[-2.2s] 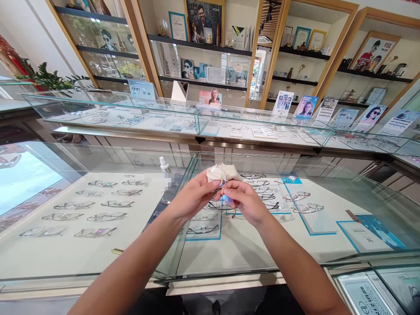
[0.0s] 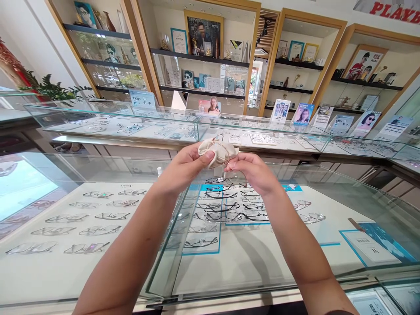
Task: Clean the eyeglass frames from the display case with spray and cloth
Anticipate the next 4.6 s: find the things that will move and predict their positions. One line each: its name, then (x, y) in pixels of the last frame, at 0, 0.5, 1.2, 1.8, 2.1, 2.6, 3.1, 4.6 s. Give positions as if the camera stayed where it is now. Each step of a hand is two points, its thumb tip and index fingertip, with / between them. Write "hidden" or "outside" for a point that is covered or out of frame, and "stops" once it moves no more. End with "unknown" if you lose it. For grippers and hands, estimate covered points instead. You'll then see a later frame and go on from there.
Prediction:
beige cleaning cloth: (216, 151) (216, 153) (217, 154) (223, 152) (215, 155) (223, 153) (230, 170) (234, 170)
thin rose-gold round eyeglasses: (224, 161) (223, 163) (224, 162) (229, 162) (219, 165) (232, 159) (239, 153) (237, 150)
left hand: (217, 154)/(224, 154) (225, 153)/(221, 155) (229, 157)/(224, 154) (229, 160)/(229, 152) (215, 143)/(214, 158) (215, 141)/(226, 146) (229, 152)/(238, 162) (241, 169)/(241, 162)
right hand: (228, 165)/(229, 168) (222, 169)/(223, 172) (224, 168)/(225, 169) (231, 162)/(232, 165) (217, 169)/(218, 172) (234, 154)/(234, 159) (242, 147)/(242, 148) (239, 147)/(239, 149)

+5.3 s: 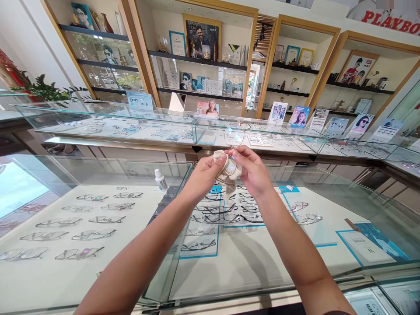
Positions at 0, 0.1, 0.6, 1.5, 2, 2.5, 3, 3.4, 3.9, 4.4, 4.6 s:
left hand: (229, 155)/(232, 168) (229, 155)/(232, 168) (235, 164)/(230, 169) (235, 166)/(238, 164) (231, 158)/(232, 164) (239, 171)/(235, 164) (240, 172)/(237, 163) (234, 161)/(234, 162) (228, 157)/(229, 168) (231, 161)/(234, 166) (237, 169)/(235, 167)

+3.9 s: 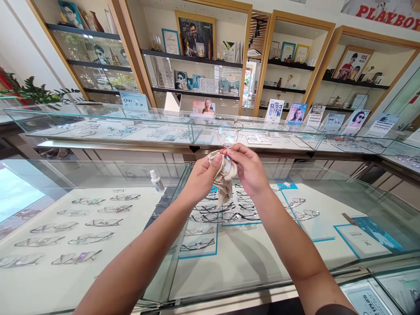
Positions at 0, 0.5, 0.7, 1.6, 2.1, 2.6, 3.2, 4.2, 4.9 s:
beige cleaning cloth: (224, 176) (225, 176) (225, 176) (222, 174) (230, 176) (220, 180) (174, 200) (182, 209) (182, 209)
thin rose-gold round eyeglasses: (226, 150) (227, 150) (227, 149) (223, 149) (228, 148) (227, 151) (243, 149) (239, 157) (235, 165)
left hand: (222, 156)/(224, 168) (225, 160)/(229, 165) (232, 168)/(230, 166) (231, 161)/(227, 164) (234, 172)/(232, 162) (218, 150)/(219, 170) (191, 168)/(173, 182) (192, 160)/(205, 159) (233, 178)/(222, 151)
right hand: (226, 150)/(228, 154) (227, 150)/(228, 154) (227, 150)/(229, 152) (224, 152)/(224, 156) (229, 149)/(230, 153) (226, 150)/(229, 154) (249, 143)/(248, 149) (241, 160)/(245, 168) (242, 165)/(248, 175)

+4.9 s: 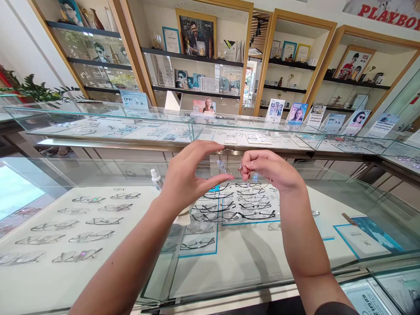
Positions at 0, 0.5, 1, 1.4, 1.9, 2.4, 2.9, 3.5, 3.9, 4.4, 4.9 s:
thin rose-gold round eyeglasses: (236, 164) (234, 159) (221, 139) (221, 139) (220, 140) (222, 140) stops
left hand: (234, 177)/(224, 150) (228, 170)/(217, 148) (210, 148)/(191, 130) (210, 149)/(193, 130) (211, 149)/(193, 129) (211, 149)/(197, 132) (214, 149)/(198, 137) (219, 153)/(195, 141) (211, 148)/(195, 134) (212, 149)/(195, 137) (216, 150)/(197, 139)
right hand: (244, 164)/(249, 174) (251, 148)/(247, 161) (239, 153)/(248, 135) (238, 152)/(247, 137) (236, 154)/(242, 141) (238, 153)/(244, 142) (243, 152)/(245, 136) stops

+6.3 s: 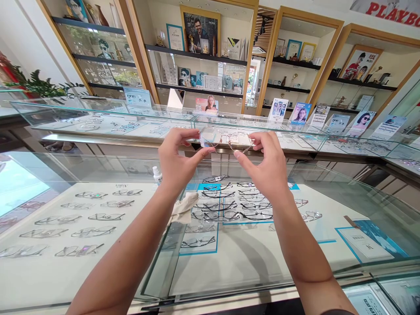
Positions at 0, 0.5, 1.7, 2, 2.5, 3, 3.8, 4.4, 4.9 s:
thin rose-gold round eyeglasses: (224, 138) (226, 139) (224, 138) (226, 138) (219, 136) (222, 138) (222, 142) (225, 154) (227, 159)
left hand: (213, 147)/(201, 133) (216, 148)/(201, 137) (214, 148)/(199, 134) (216, 151)/(199, 135) (208, 148)/(192, 130) (210, 149)/(190, 130) (212, 150)/(195, 133) (221, 162)/(219, 144) (224, 166)/(220, 142)
right hand: (241, 153)/(247, 140) (243, 153)/(247, 140) (242, 152)/(246, 139) (242, 152)/(246, 140) (244, 146)/(245, 137) (257, 138)/(255, 140) (255, 141)/(253, 142) (236, 157)/(234, 160) (232, 160)/(233, 165)

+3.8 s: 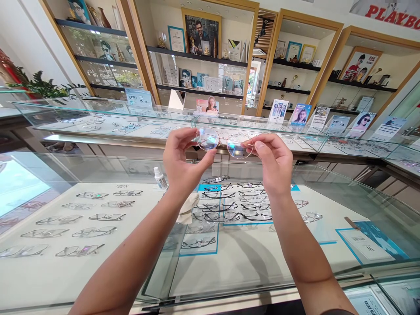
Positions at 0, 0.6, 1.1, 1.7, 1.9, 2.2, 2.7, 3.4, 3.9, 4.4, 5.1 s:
thin rose-gold round eyeglasses: (224, 143) (227, 155) (229, 160) (247, 154) (277, 163) (297, 188) (294, 197) (287, 198) (287, 198) hidden hidden
dark-rimmed metal eyeglasses: hidden hidden hidden hidden hidden hidden hidden hidden hidden (247, 153) (227, 158)
left hand: (214, 151)/(198, 134) (222, 162)/(221, 145) (226, 167)/(222, 143) (225, 165)/(221, 140) (228, 166)/(230, 154) (226, 171)/(229, 167) (238, 189)/(232, 193) (239, 188)/(231, 188) (231, 181)/(228, 184) (229, 167)/(227, 169) (226, 160)/(221, 161)
right hand: (257, 142)/(254, 143) (237, 158)/(235, 160) (234, 160)/(234, 166) (250, 155)/(249, 158) (280, 163)/(279, 164) (298, 182)/(298, 184) (297, 187)/(298, 191) (287, 185)/(290, 187) (284, 181)/(289, 182) (251, 154)/(253, 158) (230, 160)/(232, 163)

